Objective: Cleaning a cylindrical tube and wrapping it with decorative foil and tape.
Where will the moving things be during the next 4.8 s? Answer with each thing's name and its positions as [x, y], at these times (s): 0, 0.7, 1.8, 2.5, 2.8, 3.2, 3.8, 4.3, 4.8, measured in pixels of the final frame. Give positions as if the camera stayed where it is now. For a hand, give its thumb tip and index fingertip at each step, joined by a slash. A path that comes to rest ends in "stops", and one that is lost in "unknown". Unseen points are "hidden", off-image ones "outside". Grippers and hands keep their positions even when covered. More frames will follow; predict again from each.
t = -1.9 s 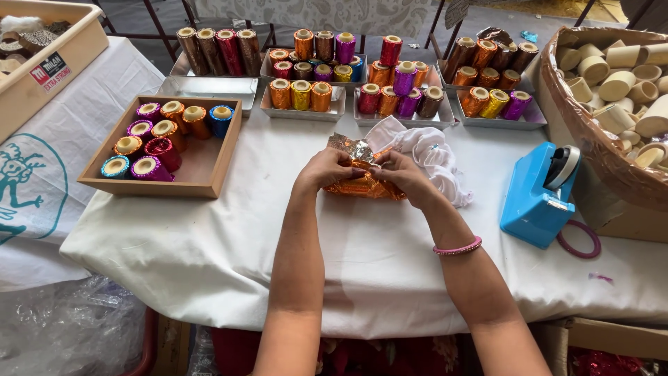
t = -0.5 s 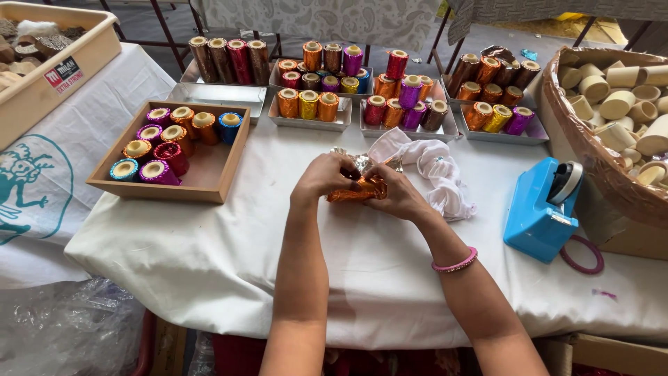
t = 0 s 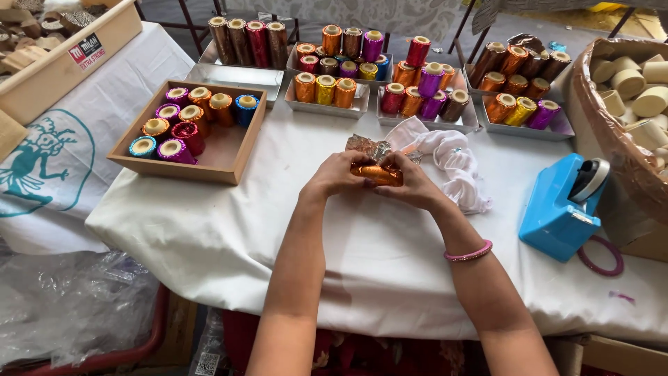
tube wrapped in orange foil: [376, 170] [369, 184] [367, 186] [371, 188] [370, 184] [374, 175] stops
left hand: [369, 183]/[370, 162] [375, 182]/[359, 178] [372, 179]/[368, 173] [375, 174]/[367, 171] [374, 168]/[369, 166] [375, 168]/[373, 163] [370, 174]/[370, 161] [371, 162]/[366, 139] [365, 173]/[368, 163]
right hand: [376, 195]/[382, 168] [378, 188]/[376, 176] [375, 179]/[380, 175] [379, 183]/[382, 175] [378, 180]/[380, 167] [373, 189]/[381, 149] [382, 172]/[377, 156] [380, 175]/[379, 146] [377, 173]/[378, 148]

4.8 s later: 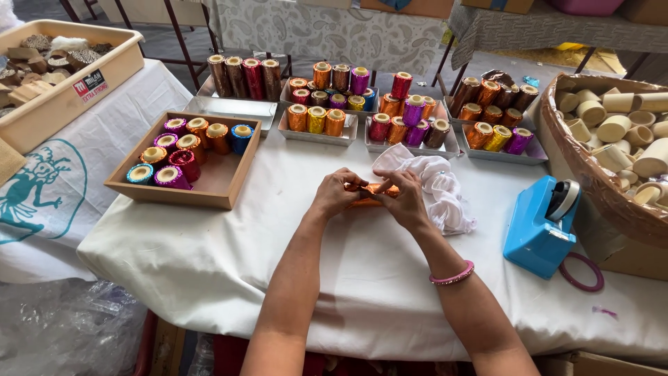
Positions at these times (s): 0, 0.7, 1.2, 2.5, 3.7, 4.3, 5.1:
left hand: [363, 194]/[366, 185] [372, 195]/[372, 191] [372, 194]/[371, 190] [369, 205]/[370, 192] [377, 200]/[372, 185] [371, 200]/[369, 184] [368, 199]/[376, 177]
right hand: [374, 194]/[375, 171] [572, 217]/[582, 227] [575, 221]/[569, 225] [385, 176]/[394, 158] [381, 189]/[401, 163] [380, 193]/[383, 165] [379, 195]/[392, 163]

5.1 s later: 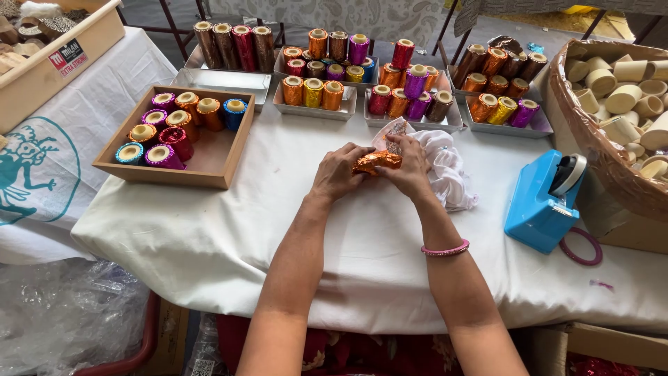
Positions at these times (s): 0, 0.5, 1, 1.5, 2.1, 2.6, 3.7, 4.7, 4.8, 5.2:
tube wrapped in orange foil: [376, 162] [375, 163] [371, 156] [374, 156] [371, 160] [366, 160] [358, 155] [363, 165] stops
left hand: [365, 174]/[373, 151] [366, 173]/[365, 158] [360, 165]/[357, 147] [362, 165]/[361, 151] [361, 169]/[363, 154] [367, 167]/[364, 144] [362, 148]/[351, 131] [370, 176]/[365, 147] [371, 176]/[366, 147] [375, 176]/[368, 140]
right hand: [376, 170]/[389, 136] [372, 178]/[374, 148] [375, 167]/[376, 161] [376, 166]/[375, 161] [385, 161]/[379, 152] [371, 177]/[376, 136] [394, 141]/[399, 132] [362, 171]/[375, 147] [365, 172]/[378, 152] [366, 161]/[378, 158]

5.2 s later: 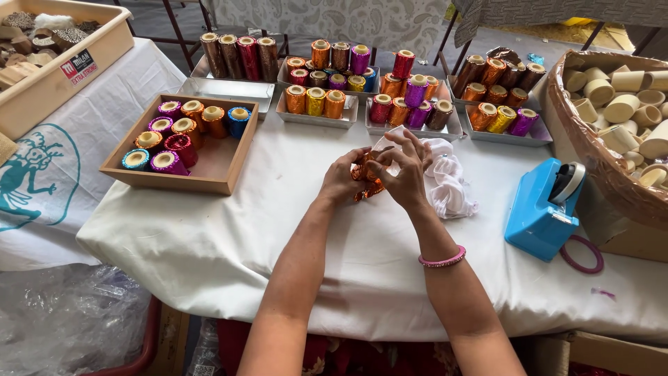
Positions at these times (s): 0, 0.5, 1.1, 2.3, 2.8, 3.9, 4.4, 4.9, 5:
left hand: [376, 183]/[369, 148] [369, 179]/[352, 146] [360, 168]/[356, 142] [364, 171]/[367, 159] [366, 168]/[368, 159] [361, 170]/[366, 167] [361, 170]/[367, 161] [370, 175]/[369, 158] [369, 175]/[370, 156]
right hand: [367, 168]/[379, 165] [362, 175]/[369, 166] [369, 168]/[369, 162] [383, 152]/[393, 138] [373, 165]/[373, 161] [372, 174]/[372, 164] [370, 176]/[374, 160] [373, 175]/[373, 168] [373, 175]/[372, 167]

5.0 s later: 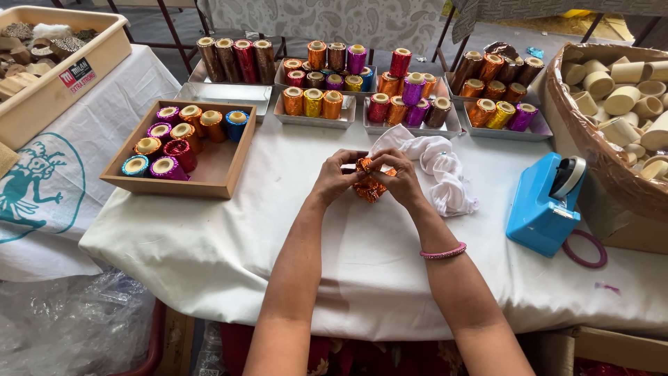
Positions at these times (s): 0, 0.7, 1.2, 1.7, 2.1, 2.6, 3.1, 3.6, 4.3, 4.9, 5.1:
left hand: [367, 175]/[367, 156] [365, 178]/[366, 170] [364, 181]/[370, 170] [367, 178]/[368, 150] [368, 180]/[373, 171] [369, 179]/[372, 170] [373, 177]/[375, 169] stops
right hand: [371, 175]/[369, 167] [376, 177]/[375, 173] [379, 163]/[384, 153] [376, 173]/[376, 167] [379, 172]/[376, 164] [484, 146]/[493, 133] [569, 200]/[572, 208] [568, 217]/[565, 217] [562, 225]/[558, 231] [552, 229]/[550, 237] [499, 204]/[496, 210]

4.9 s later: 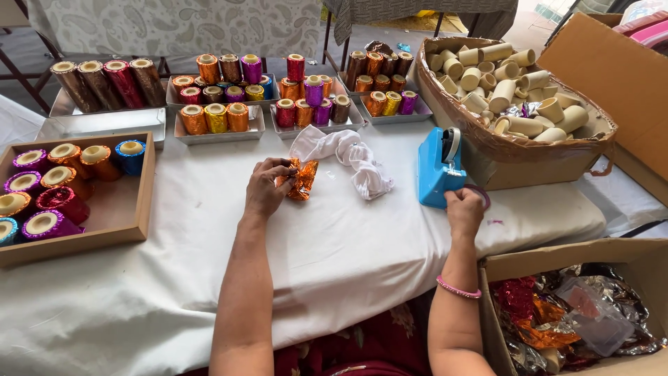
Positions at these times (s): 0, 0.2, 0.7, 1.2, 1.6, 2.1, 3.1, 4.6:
tube wrapped in orange foil: [299, 179] [299, 177] [293, 188] [289, 182] [291, 179] [292, 179] [279, 153] [270, 157]
left hand: [294, 181]/[295, 173] [296, 180]/[296, 172] [292, 185]/[273, 143] [289, 182]/[283, 148] [289, 183]/[289, 172] [291, 180]/[287, 171] [269, 168]/[253, 145] [288, 179]/[253, 148]
right hand: [449, 191]/[449, 198] [407, 180]/[406, 186] [296, 163]/[296, 169] [295, 167]/[298, 175] [296, 175]/[301, 180] [299, 186]/[305, 186] [288, 169]/[303, 133] [285, 169]/[304, 144]

